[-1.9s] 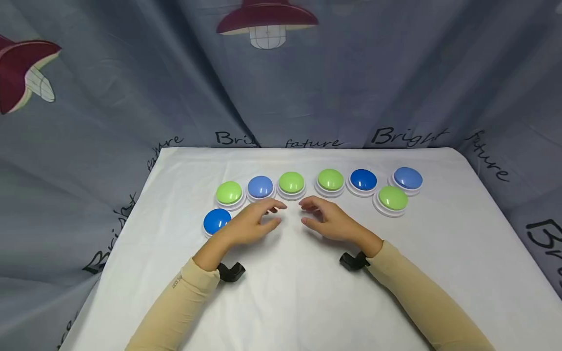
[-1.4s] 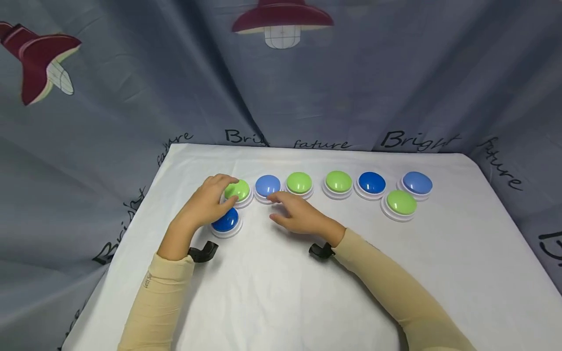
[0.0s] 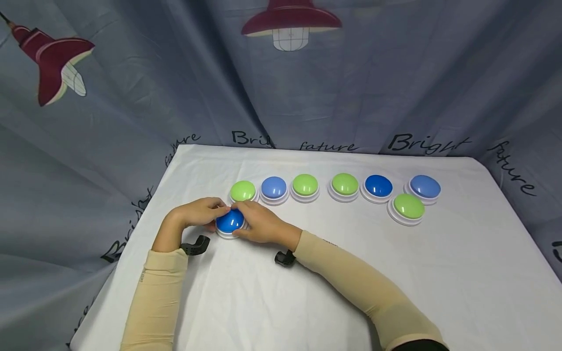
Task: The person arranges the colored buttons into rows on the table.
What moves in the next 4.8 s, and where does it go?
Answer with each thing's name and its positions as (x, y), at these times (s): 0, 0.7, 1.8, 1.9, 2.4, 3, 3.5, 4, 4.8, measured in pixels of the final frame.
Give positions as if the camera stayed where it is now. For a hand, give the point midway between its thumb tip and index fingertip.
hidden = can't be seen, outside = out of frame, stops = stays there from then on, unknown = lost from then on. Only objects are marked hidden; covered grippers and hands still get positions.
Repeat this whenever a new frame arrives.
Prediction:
dark blue button: (230, 222) (245, 231) (243, 285) (242, 287) (241, 293) stops
left hand: (235, 213) (250, 222) (247, 272) (246, 273) (245, 278) (245, 264) (241, 204) (242, 188) (242, 198)
right hand: (239, 221) (255, 231) (252, 288) (251, 289) (248, 296) (247, 282) (262, 201) (256, 196) (253, 207)

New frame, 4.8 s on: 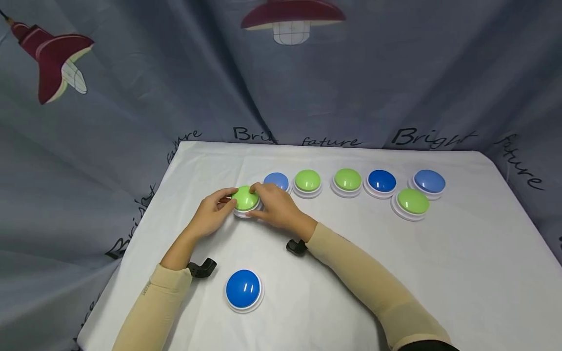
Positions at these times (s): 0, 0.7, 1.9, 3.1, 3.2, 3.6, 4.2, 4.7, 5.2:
green button: (246, 200) (252, 238) (252, 247) stops
light blue button: (277, 184) (277, 184) (277, 184) (275, 186) (275, 187) (280, 201) (284, 246) (288, 273) (285, 287)
left hand: (245, 195) (248, 228) (250, 234) (275, 180) (275, 180) (276, 195) (274, 238) (275, 262) (273, 270)
right hand: (256, 205) (263, 242) (263, 252) (283, 188) (283, 190) (289, 205) (296, 251) (300, 279) (295, 292)

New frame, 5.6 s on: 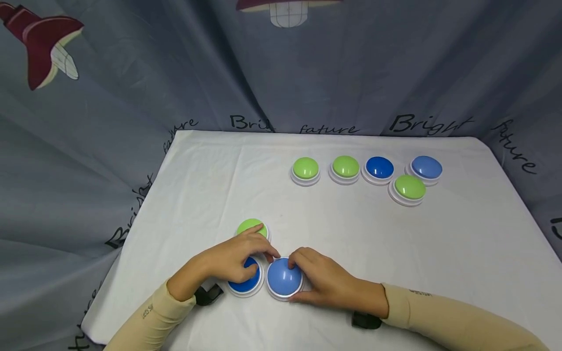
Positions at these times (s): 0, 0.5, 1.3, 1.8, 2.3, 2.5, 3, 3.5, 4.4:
green button: (306, 170) (306, 170) (306, 170) (305, 172) (301, 185) (298, 197) (293, 221) (289, 234) (285, 238)
left hand: (273, 261) (281, 241) (297, 177) (304, 169) (297, 177) (293, 188) (285, 211) (275, 221) (279, 224)
right hand: (295, 285) (296, 269) (318, 180) (315, 175) (312, 189) (310, 200) (305, 227) (301, 239) (298, 243)

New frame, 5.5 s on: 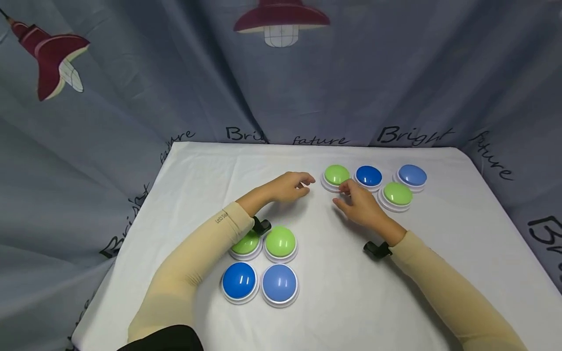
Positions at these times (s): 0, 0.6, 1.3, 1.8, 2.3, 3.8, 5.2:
green button: (336, 176) (336, 176) (337, 179) (333, 191) (332, 210) (325, 284) (324, 287)
left hand: (319, 186) (333, 173) (342, 179) (338, 191) (338, 212) (328, 285) (334, 283)
right hand: (344, 195) (354, 183) (349, 182) (345, 195) (345, 216) (338, 290) (340, 285)

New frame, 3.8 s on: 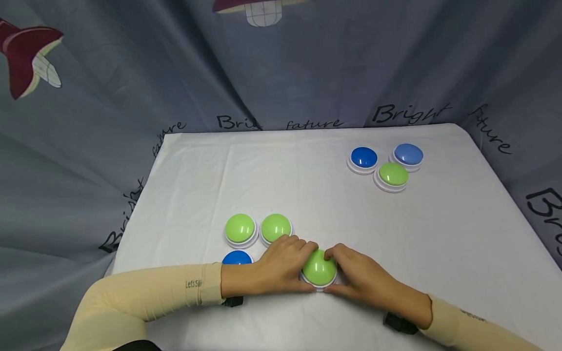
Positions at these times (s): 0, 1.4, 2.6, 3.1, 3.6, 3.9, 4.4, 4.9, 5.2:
dark blue button: (364, 159) (364, 159) (364, 159) (363, 162) (356, 164) (344, 169) (331, 186) (322, 208) (317, 221)
left hand: (322, 270) (327, 268) (355, 165) (362, 162) (357, 164) (343, 170) (328, 187) (316, 212) (310, 225)
right hand: (332, 275) (334, 270) (381, 169) (373, 165) (367, 164) (356, 171) (344, 189) (335, 213) (330, 224)

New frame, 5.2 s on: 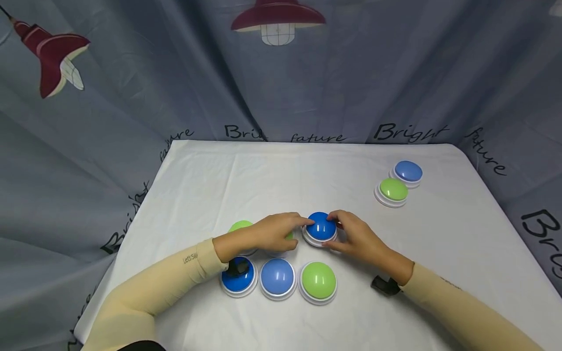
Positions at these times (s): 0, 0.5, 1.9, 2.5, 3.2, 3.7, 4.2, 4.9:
dark blue button: (321, 229) (317, 237) (314, 243) stops
green button: (393, 191) (393, 191) (393, 191) (393, 191) (393, 191) (393, 193) (390, 195) (375, 220)
left hand: (313, 233) (309, 240) (319, 230) (358, 200) (382, 187) (391, 192) (387, 190) (364, 223)
right hand: (333, 232) (329, 241) (336, 243) (382, 205) (412, 189) (404, 195) (401, 197) (389, 226)

